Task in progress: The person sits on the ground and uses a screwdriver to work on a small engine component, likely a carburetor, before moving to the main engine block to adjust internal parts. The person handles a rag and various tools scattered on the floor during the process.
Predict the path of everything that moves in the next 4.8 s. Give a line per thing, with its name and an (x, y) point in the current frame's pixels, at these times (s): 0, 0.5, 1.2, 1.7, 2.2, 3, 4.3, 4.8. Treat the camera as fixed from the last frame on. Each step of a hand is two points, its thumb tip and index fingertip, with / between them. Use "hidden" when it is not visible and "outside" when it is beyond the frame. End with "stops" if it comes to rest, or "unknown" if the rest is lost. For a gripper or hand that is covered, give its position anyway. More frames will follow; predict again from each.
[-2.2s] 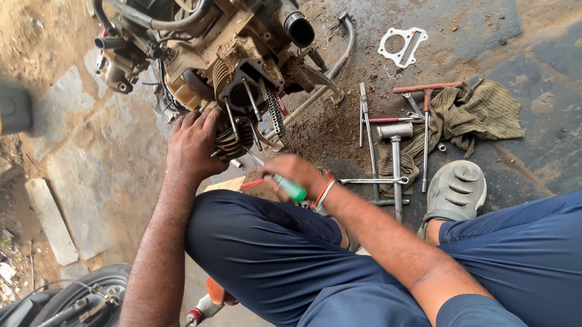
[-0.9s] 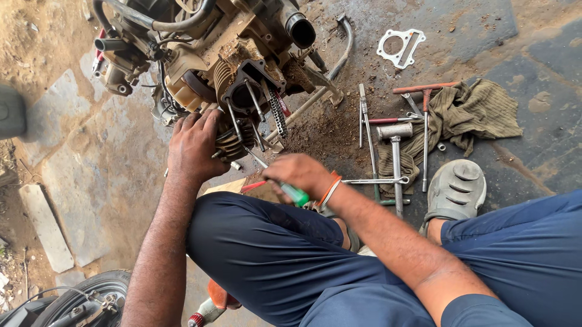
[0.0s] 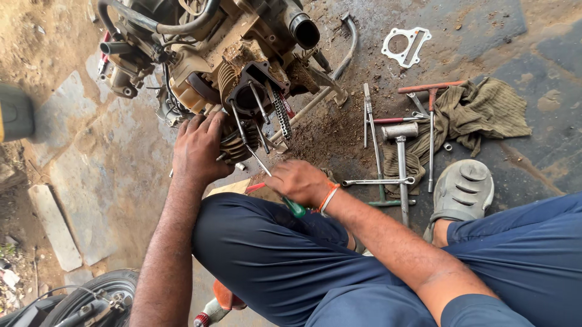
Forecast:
green-handled screwdriver: (279, 186) (289, 178) (278, 186) (267, 197) (278, 189) (278, 185) (288, 177) (300, 147)
right hand: (276, 187)/(275, 184) (280, 183)/(279, 180) (273, 187)/(268, 180) (263, 194)/(261, 187) (274, 193)/(272, 188) (268, 180)/(270, 176) (276, 176)/(276, 175) (294, 139)/(288, 144)

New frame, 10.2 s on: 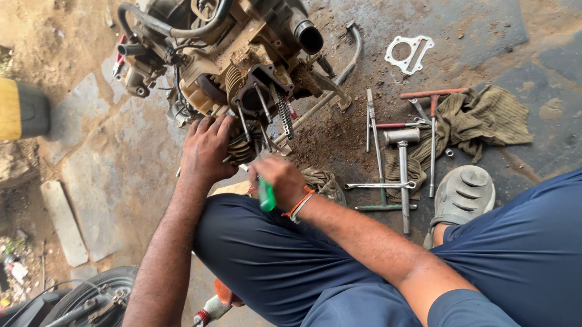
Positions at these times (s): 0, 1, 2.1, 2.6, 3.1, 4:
green-handled screwdriver: (262, 184) (286, 164) (310, 137) (319, 132) (314, 127) (297, 165)
right hand: (253, 176)/(257, 174) (269, 160)/(272, 154) (305, 121)/(301, 136) (317, 117)/(314, 132) (305, 114)/(297, 125) (284, 155)/(288, 157)

